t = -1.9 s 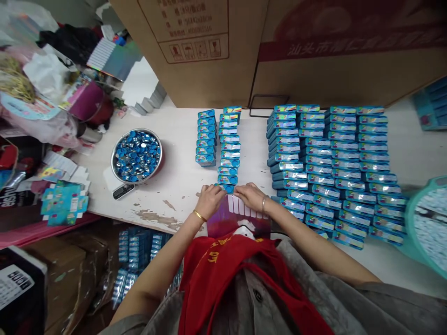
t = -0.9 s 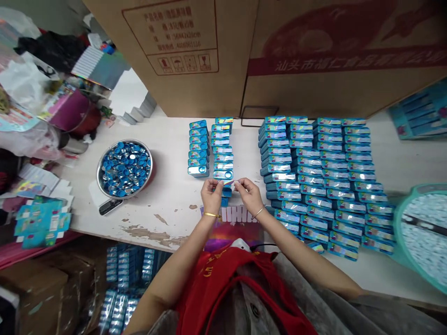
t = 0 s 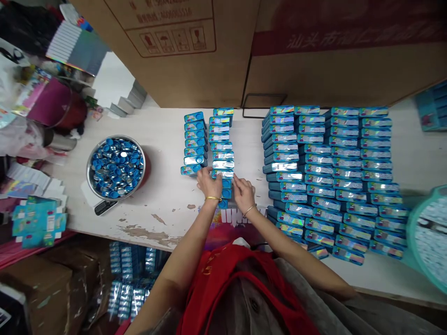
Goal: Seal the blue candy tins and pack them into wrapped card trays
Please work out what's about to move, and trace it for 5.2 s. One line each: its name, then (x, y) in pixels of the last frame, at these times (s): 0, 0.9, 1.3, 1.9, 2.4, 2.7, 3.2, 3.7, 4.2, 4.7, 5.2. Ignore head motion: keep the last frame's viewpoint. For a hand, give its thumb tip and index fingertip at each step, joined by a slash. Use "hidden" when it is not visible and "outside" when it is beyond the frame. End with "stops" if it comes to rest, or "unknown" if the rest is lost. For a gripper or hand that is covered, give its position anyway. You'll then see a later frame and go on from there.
holographic sticker sheet: (234, 228) (229, 233) (236, 230) (233, 228) (233, 228) (233, 228) (231, 237) (232, 237) (231, 233) (223, 229) (223, 229)
holographic seal sticker: hidden hidden (218, 205) (226, 184) (226, 182) stops
holographic seal sticker: hidden hidden hidden hidden hidden hidden hidden hidden (216, 210) (225, 203) (226, 194)
left hand: (219, 174)/(214, 169) (209, 225)/(216, 221) (206, 216)/(202, 219) (219, 184)/(217, 187) (219, 183)/(208, 176) (219, 182)/(211, 176) (207, 224)/(207, 226) (209, 236)/(215, 233) (209, 212)/(204, 212) (217, 199)/(214, 202) (218, 193)/(216, 196)
right hand: (236, 181)/(231, 175) (226, 215)/(228, 220) (231, 210)/(229, 211) (237, 186)/(236, 192) (235, 186)/(232, 184) (235, 195)/(230, 188) (221, 220)/(221, 221) (219, 216)/(220, 222) (227, 212)/(223, 213) (235, 203)/(235, 210) (235, 192)/(236, 198)

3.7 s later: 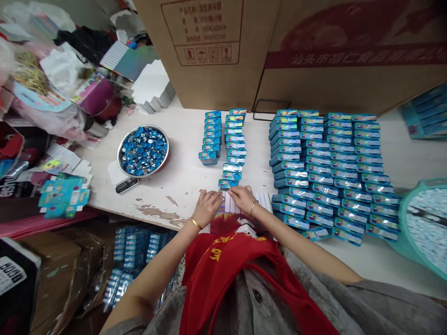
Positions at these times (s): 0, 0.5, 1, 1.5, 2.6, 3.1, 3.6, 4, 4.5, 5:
holographic sticker sheet: (240, 210) (239, 206) (232, 203) (232, 203) (227, 211) (228, 212) (224, 212) (235, 211) stops
holographic seal sticker: hidden (228, 182) (235, 178) (236, 175) (236, 194) (237, 194) (232, 201) hidden hidden hidden
left hand: (220, 205)/(225, 204) (224, 176)/(219, 178) (229, 174)/(226, 176) (229, 172)/(228, 174) (231, 192)/(228, 194) (229, 192)/(224, 189) (213, 197)/(211, 196) (218, 197)/(221, 195) (217, 210)/(218, 210) (213, 195)/(222, 182)
right hand: (229, 192)/(229, 198) (236, 188)/(232, 190) (244, 176)/(244, 184) (244, 172)/(244, 179) (241, 194)/(246, 202) (241, 195)/(242, 197) (240, 200)/(238, 202) (226, 197)/(225, 201) (227, 193)/(229, 200) (226, 193)/(228, 200)

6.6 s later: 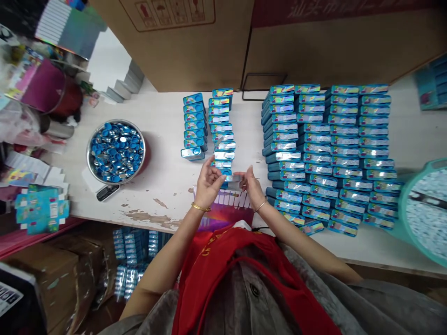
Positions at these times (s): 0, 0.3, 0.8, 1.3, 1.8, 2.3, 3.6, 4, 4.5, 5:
holographic seal sticker: (231, 178) (226, 174) (225, 173) (223, 174) (222, 174) (222, 174) hidden hidden hidden hidden
holographic seal sticker: hidden hidden hidden hidden (225, 185) (222, 183) (229, 181) (237, 178) hidden hidden
row of blue candy tins: (220, 110) (220, 110) (220, 110) (220, 110) (220, 110) (220, 110) (229, 110) (237, 110) (237, 106) (237, 106)
short row of blue candy tins: (223, 169) (223, 169) (223, 169) (223, 169) (223, 169) (223, 169) (227, 167) (235, 161) stops
left hand: (226, 175)/(215, 156) (221, 173)/(214, 156) (220, 172)/(210, 155) (217, 172)/(209, 166) (216, 185)/(214, 187) (215, 183)/(212, 182) (238, 191)/(234, 160) (242, 182)/(234, 154) (199, 195)/(197, 196) (193, 220)/(189, 213)
right hand: (246, 169)/(237, 179) (234, 173)/(234, 181) (234, 174)/(233, 177) (234, 180)/(231, 181) (233, 184)/(235, 190) (231, 184)/(231, 188) (219, 106)/(221, 92) (224, 108)/(231, 89) (212, 183)/(207, 173) (226, 195)/(224, 195)

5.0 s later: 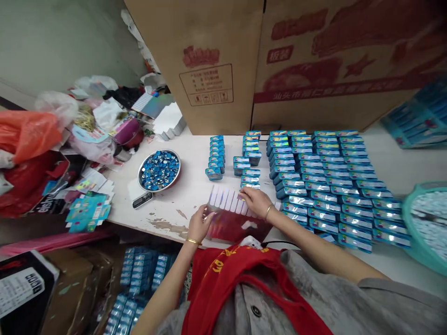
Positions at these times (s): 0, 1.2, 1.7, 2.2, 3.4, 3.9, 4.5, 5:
holographic sticker sheet: (239, 214) hidden hidden (238, 186) (244, 183) (240, 187) stops
holographic seal sticker: hidden hidden hidden hidden hidden (238, 146) (219, 136) (217, 139)

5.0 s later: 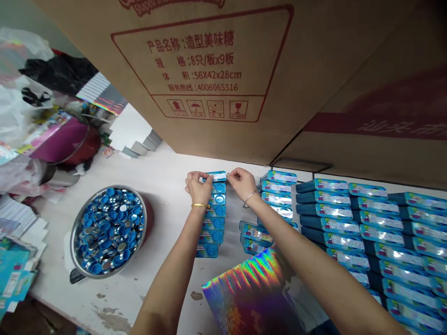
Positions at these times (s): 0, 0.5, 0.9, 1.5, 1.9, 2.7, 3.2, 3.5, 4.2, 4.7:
holographic sticker sheet: (255, 296) (255, 296) (267, 286) (281, 283) (270, 291) (270, 291) (270, 291) (270, 291) (286, 294) (276, 287)
holographic seal sticker: hidden hidden hidden hidden (268, 236) (221, 187) stops
left hand: (210, 175)/(208, 178) (225, 183)/(219, 173) (283, 252)/(286, 249) (318, 277)/(316, 279) (264, 230)/(252, 232) (210, 187)/(208, 191) (212, 188)/(203, 184) (213, 187)/(196, 176) (266, 234)/(266, 228) (265, 217)/(264, 213)
right hand: (228, 174)/(230, 180) (241, 188)/(236, 188) (312, 250)/(308, 260) (314, 240)/(312, 253) (287, 243)/(283, 244) (233, 185)/(235, 192) (231, 187)/(230, 189) (232, 192)/(229, 198) (299, 248)/(296, 257) (295, 239)/(293, 248)

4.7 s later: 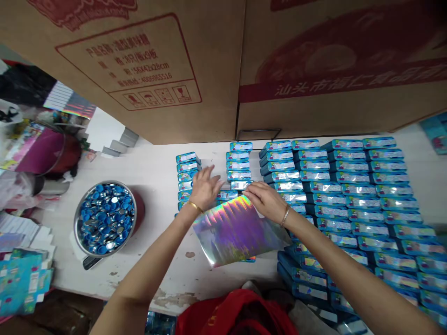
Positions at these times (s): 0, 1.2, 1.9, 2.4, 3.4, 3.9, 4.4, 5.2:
holographic sticker sheet: (239, 231) (247, 236) (230, 236) (230, 236) (252, 236) (246, 237) stops
holographic seal sticker: hidden (229, 201) (192, 176) stops
holographic seal sticker: hidden hidden hidden hidden hidden (235, 210) (193, 189) (192, 187)
left hand: (224, 182)/(225, 181) (220, 198)/(214, 201) (184, 176)/(183, 178) (188, 175)/(173, 171) (251, 209)/(255, 207) (227, 207)/(218, 209) (185, 191)/(183, 195) unknown
right hand: (243, 192)/(245, 200) (244, 189)/(239, 186) (200, 173)/(202, 179) (200, 181)/(196, 180) (255, 196)/(256, 202) (253, 206)/(244, 198) (202, 187)/(204, 193) (205, 192)/(201, 191)

